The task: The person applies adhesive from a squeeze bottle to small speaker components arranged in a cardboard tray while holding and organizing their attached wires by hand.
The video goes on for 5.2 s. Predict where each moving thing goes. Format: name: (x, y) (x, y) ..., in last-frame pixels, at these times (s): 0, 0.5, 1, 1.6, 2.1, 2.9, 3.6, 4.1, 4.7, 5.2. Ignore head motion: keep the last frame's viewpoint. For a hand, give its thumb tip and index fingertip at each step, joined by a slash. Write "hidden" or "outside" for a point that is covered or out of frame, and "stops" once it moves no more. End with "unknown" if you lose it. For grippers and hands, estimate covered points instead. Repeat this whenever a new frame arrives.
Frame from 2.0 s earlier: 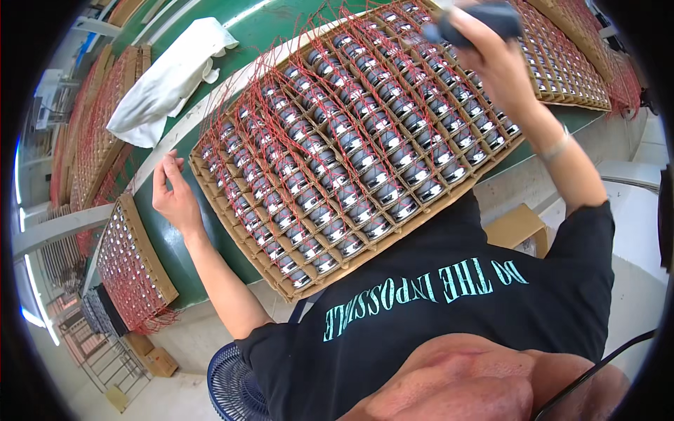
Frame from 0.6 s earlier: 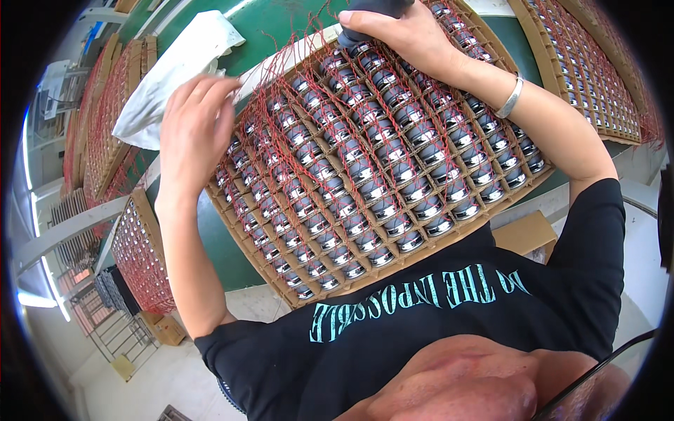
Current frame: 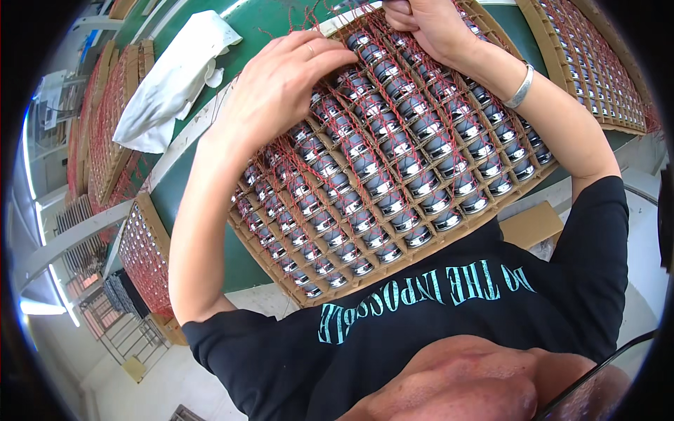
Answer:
dark grey adhesive squeeze bottle: (373, 5) (370, 8) (373, 11) (375, 10) (381, 4) (381, 6) (383, 6) (401, 22) (396, 30) (402, 26)
left hand: (303, 74)/(350, 53) (273, 94)/(300, 70) (275, 96)/(299, 69) (272, 96)/(300, 67) (264, 103)/(288, 77) (168, 168)/(172, 151) (174, 183)/(177, 173) stops
right hand: outside (343, 11)/(351, 11) (338, 30)/(347, 29) (343, 27)/(353, 25) (347, 18)/(354, 19) (347, 19)/(358, 19) (349, 19)/(362, 17) (361, 34)/(374, 31) (358, 53)/(372, 47) (362, 47)/(378, 43)

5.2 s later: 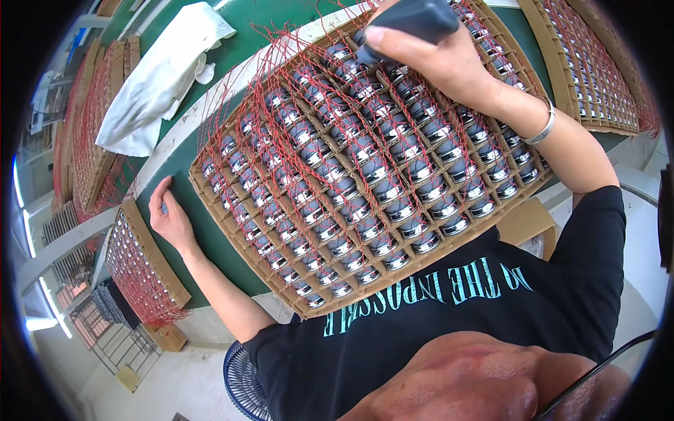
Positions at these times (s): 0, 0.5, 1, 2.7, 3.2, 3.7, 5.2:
dark grey adhesive squeeze bottle: (410, 24) (411, 22) (414, 25) (434, 53) (424, 53) (426, 50) (450, 81)
right hand: (367, 44)/(383, 40) (367, 38)/(383, 35) (370, 40)/(386, 34) (387, 70)/(398, 60) (379, 74)/(395, 66) (381, 72)/(399, 64) (400, 100)/(413, 87)

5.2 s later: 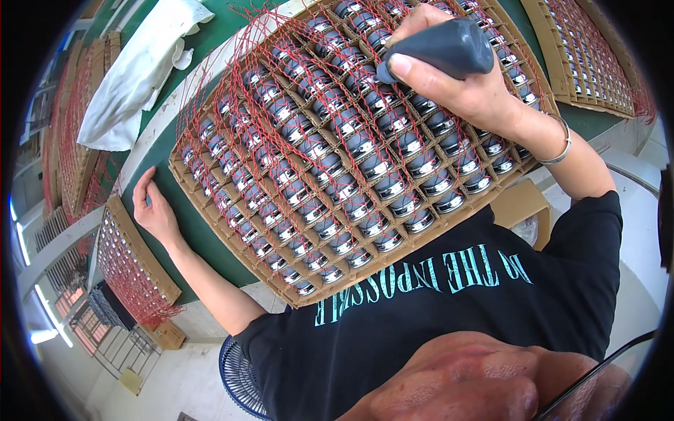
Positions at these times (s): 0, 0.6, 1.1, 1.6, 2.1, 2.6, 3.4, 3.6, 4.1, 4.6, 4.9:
dark grey adhesive squeeze bottle: (439, 51) (446, 35) (443, 37) (443, 37) (437, 35) (444, 36) (451, 64) (453, 63) (453, 62) (463, 55) (464, 54)
right hand: (386, 71)/(400, 58) (397, 54)/(411, 48) (391, 57)/(409, 51) (393, 55)/(413, 51) (387, 56)/(407, 52) (393, 53)/(410, 48) (398, 89)/(413, 74) (401, 87)/(416, 75) (403, 83)/(418, 73) (412, 71)/(428, 69) (412, 69)/(429, 67)

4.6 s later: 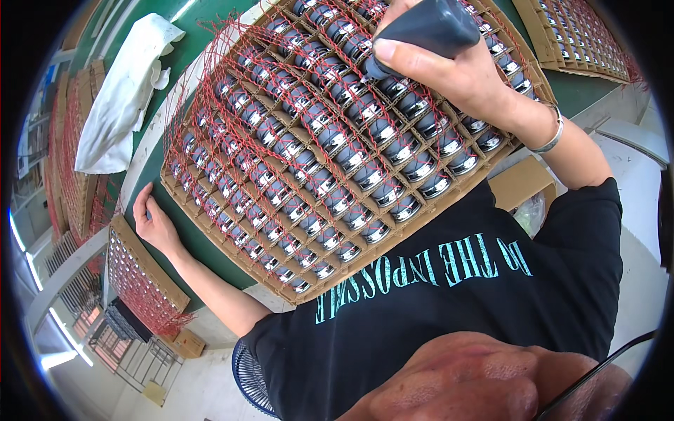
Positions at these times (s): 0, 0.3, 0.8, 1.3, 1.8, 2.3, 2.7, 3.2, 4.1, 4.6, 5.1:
dark grey adhesive squeeze bottle: (427, 31) (427, 29) (427, 32) (444, 64) (440, 68) (438, 69) (448, 64) (450, 61) (451, 58) (451, 62) (474, 97)
right hand: (375, 56)/(393, 51) (375, 54)/(393, 49) (379, 56)/(394, 48) (393, 92)/(404, 75) (387, 97)/(399, 80) (386, 101)/(397, 84) (398, 88)/(406, 75) (399, 84)/(411, 72) (401, 81)/(414, 70) (399, 86)/(412, 74) (425, 108)/(428, 89)

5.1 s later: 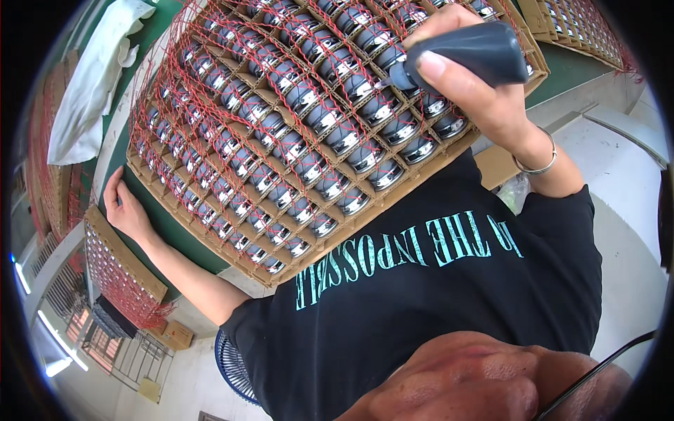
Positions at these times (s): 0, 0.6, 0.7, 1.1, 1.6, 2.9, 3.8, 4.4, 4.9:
dark grey adhesive squeeze bottle: (464, 57) (454, 62) (452, 64) (453, 63) (467, 68) (473, 100) (434, 163) (524, 52) (523, 59)
right hand: (410, 67)/(413, 49) (413, 73)/(404, 55) (412, 74)/(404, 56) (414, 72)/(405, 54) (427, 73)/(420, 52) (440, 102)/(433, 61) (402, 128)/(408, 118) (541, 45)/(488, 30) unknown

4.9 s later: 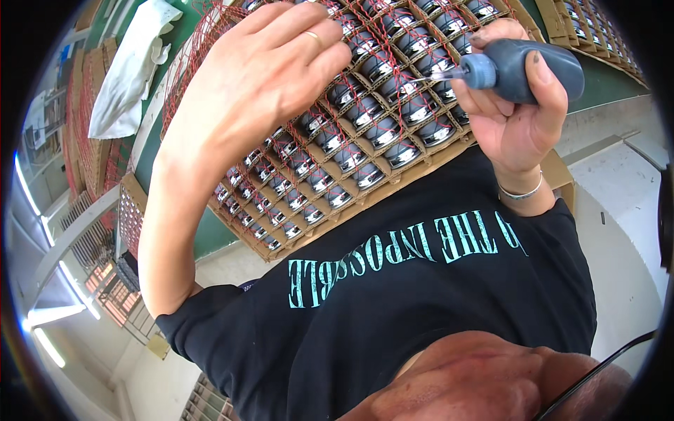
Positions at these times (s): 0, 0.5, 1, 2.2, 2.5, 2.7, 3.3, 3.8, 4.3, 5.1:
dark grey adhesive squeeze bottle: (521, 60) (519, 68) (520, 68) (454, 124) (458, 123) (462, 124) (462, 129) (471, 136) (472, 141) (475, 140)
left hand: (303, 69)/(332, 47) (305, 77)/(340, 53) (289, 162)/(304, 149) (127, 161)/(127, 156) (133, 171)/(133, 166) (137, 167)/(137, 161) (142, 162)/(142, 155) stops

